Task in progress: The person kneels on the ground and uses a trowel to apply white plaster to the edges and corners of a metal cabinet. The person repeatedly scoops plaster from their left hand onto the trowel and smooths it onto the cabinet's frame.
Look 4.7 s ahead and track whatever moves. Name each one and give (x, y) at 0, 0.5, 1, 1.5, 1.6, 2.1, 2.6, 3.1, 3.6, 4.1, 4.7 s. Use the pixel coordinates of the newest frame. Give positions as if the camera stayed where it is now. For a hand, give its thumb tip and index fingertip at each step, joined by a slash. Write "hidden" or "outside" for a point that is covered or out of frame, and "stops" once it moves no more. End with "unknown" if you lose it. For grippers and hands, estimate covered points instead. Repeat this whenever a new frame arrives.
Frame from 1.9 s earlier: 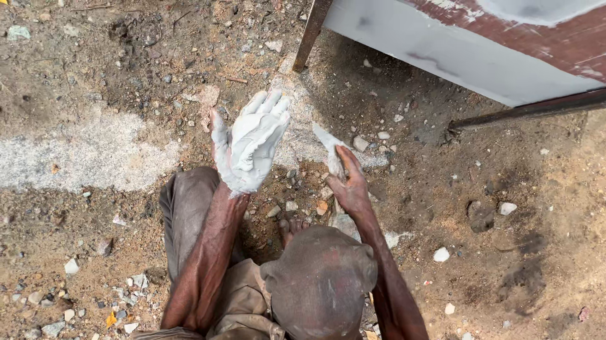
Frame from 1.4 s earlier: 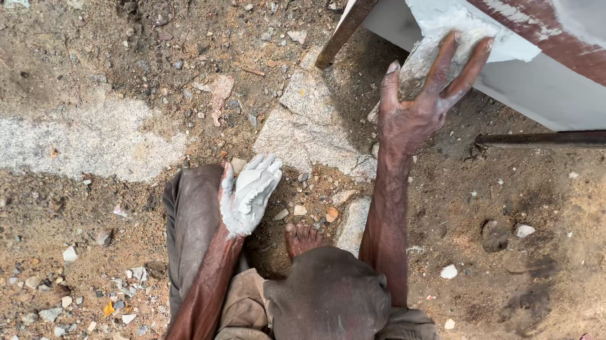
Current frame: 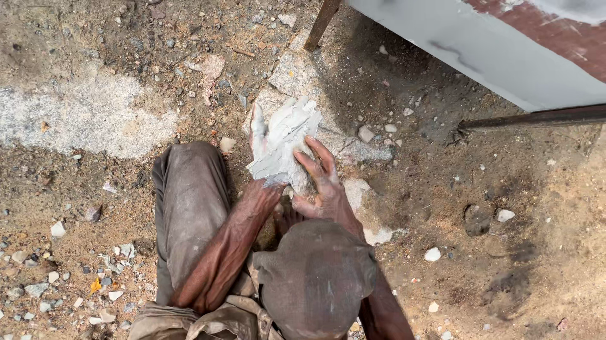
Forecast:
wide plaster-coated scraper trowel: (290, 159) (370, 139) (389, 95) (422, 30) (416, 25) (371, 58) (286, 147) (342, 142) (328, 134) (300, 146) hidden
lump of white plaster: (287, 132) (246, 143) (237, 166) (224, 174) (224, 173) (224, 160) (276, 132) (246, 132) (229, 117) (141, 129) hidden
left hand: (245, 111)/(290, 103) (212, 110)/(259, 101) (209, 135)/(249, 125) (195, 146)/(232, 133) (194, 144)/(231, 132) (193, 133)/(231, 120) (244, 101)/(285, 91) (209, 94)/(261, 85) (202, 69)/(250, 70) (57, 58)/(164, 59) unknown
right hand: (301, 196)/(310, 153) (354, 166)/(374, 132) (355, 122)/(395, 94) (390, 42)/(435, 18) (381, 38)/(420, 19) (344, 75)/(376, 54) (294, 186)/(297, 141) (333, 165)/(344, 134) (342, 152)/(327, 124) (319, 158)/(301, 151) unknown

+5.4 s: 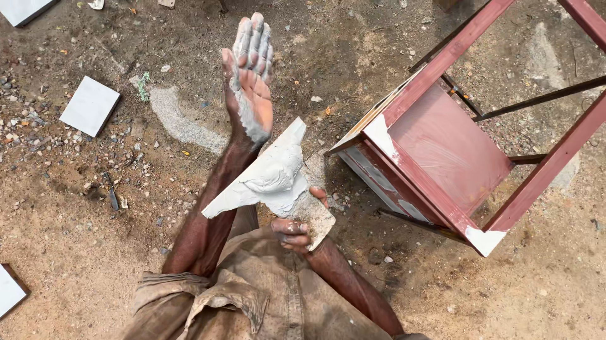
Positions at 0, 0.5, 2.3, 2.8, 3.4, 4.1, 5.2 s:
wide plaster-coated scraper trowel: (279, 187) (239, 70) outside outside outside outside (324, 102)
lump of white plaster: (273, 175) (236, 56) hidden hidden hidden hidden (367, 71)
left hand: (235, 76)/(254, 53) outside outside outside outside outside/(343, 18) (384, 69)/(373, 85)
right hand: (319, 187)/(283, 186) (274, 79)/(239, 62) outside unknown

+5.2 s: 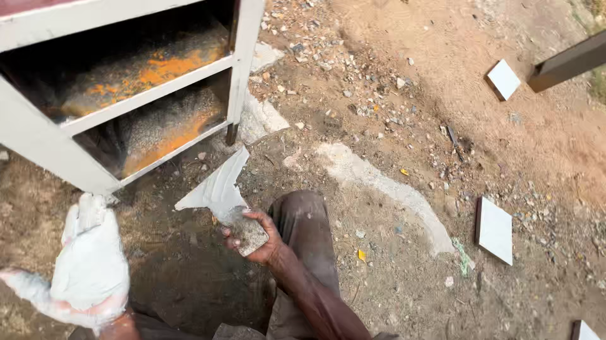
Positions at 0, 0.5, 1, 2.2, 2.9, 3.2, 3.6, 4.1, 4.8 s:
wide plaster-coated scraper trowel: (227, 200) (215, 228) (200, 261) (136, 252) (191, 275) (204, 202) (100, 70) (75, 49) (117, 45)
lump of white plaster: (90, 264) (145, 241) (180, 249) (118, 244) (139, 225) (102, 252) (143, 289) (148, 304) (152, 306)
left hand: (15, 275)/(89, 207) (101, 216)/(160, 194) (133, 190)/(181, 171) (50, 260)/(101, 206) (101, 197)/(131, 186) (38, 242)/(103, 210) (100, 274)/(138, 249) (106, 287)/(142, 261) (112, 289)/(147, 263)
right hand: (248, 214)/(227, 207) (230, 243)/(219, 217) (237, 233)/(199, 269) (178, 288)/(131, 253) (225, 291)/(190, 263) (233, 208)/(204, 203) (115, 130)/(112, 85) (79, 114)/(89, 77) (121, 102)/(126, 65)

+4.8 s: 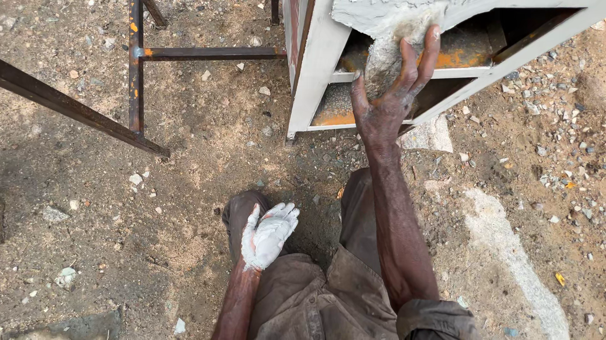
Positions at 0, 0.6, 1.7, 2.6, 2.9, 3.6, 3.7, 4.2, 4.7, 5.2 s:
wide plaster-coated scraper trowel: (402, 28) (386, 24) (379, 49) (392, 36) (389, 23) (391, 23) (384, 40) (396, 23) (402, 119) (317, 198)
lump of white plaster: (270, 236) (275, 239) (282, 238) (279, 241) (278, 245) (279, 243) (280, 240) (278, 242) (274, 210) (285, 182)
left hand: (255, 205)/(282, 202) (261, 211)/(287, 207) (270, 210)/(294, 209) (269, 211)/(293, 210) (267, 215)/(292, 214) (267, 213)/(291, 212) (269, 210)/(293, 210) (267, 214)/(292, 212) (250, 186)/(280, 171) (243, 167)/(284, 137)
right hand: (361, 75)/(404, 50) (347, 74)/(389, 44) (351, 93)/(385, 53) (357, 92)/(395, 59) (351, 77)/(390, 46) (356, 82)/(392, 43) (355, 99)/(385, 54) (360, 80)/(398, 41) (406, 158)/(410, 114) (335, 244)/(321, 200)

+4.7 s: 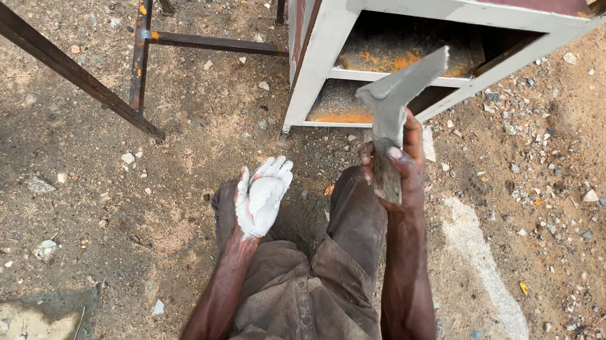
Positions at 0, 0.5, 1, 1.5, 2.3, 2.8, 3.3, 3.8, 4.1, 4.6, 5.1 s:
wide plaster-coated scraper trowel: (390, 118) (306, 188) (447, 68) (346, 64) (326, 187) (400, 181) (447, 83) (442, 42) (443, 63) (454, 35) (453, 59)
lump of white plaster: (264, 196) (279, 169) (261, 198) (255, 201) (293, 168) (258, 173) (250, 209) (259, 225) (261, 224) (261, 228) (266, 221)
left hand: (244, 171)/(273, 160) (240, 149)/(281, 127) (233, 174)/(267, 160) (226, 178)/(259, 162) (295, 143)/(306, 135) (246, 141)/(274, 145) (242, 179)/(267, 183) (248, 196)/(271, 197) (250, 193)/(273, 195) (252, 199)/(273, 200) (256, 192)/(278, 194)
right hand: (392, 153)/(398, 115) (320, 232)/(311, 189) (451, 131)/(457, 71) (381, 127)/(362, 64) (335, 226)/(334, 189) (422, 211)/(396, 189) (412, 123)/(455, 90) (400, 79)/(444, 62) (404, 97)/(447, 70) (408, 77)/(454, 52) (409, 104)/(453, 76)

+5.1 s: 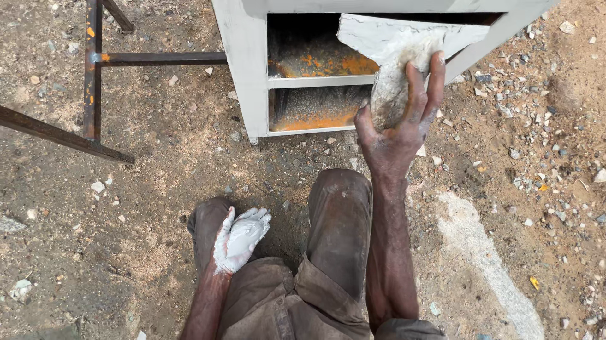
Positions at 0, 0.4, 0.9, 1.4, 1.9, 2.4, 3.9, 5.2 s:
wide plaster-coated scraper trowel: (407, 52) (393, 27) (385, 79) (298, 180) (280, 212) (300, 203) (464, 50) (454, 32)
lump of white plaster: (242, 240) (243, 246) (243, 230) (259, 177) (267, 162) (273, 162) (236, 228) (244, 232)
left hand: (228, 210)/(253, 209) (229, 216)/(253, 215) (222, 199)/(246, 194) (216, 152)/(273, 130) (246, 132)/(275, 127) (254, 129)/(286, 129) (224, 199)/(249, 198) (232, 204)/(255, 204)
right hand: (370, 106)/(407, 72) (357, 83)/(393, 49) (358, 128)/(391, 85) (303, 230)/(302, 185) (292, 232)/(287, 189) (303, 224)/(303, 188) (418, 90)/(471, 63) (404, 70)/(456, 45)

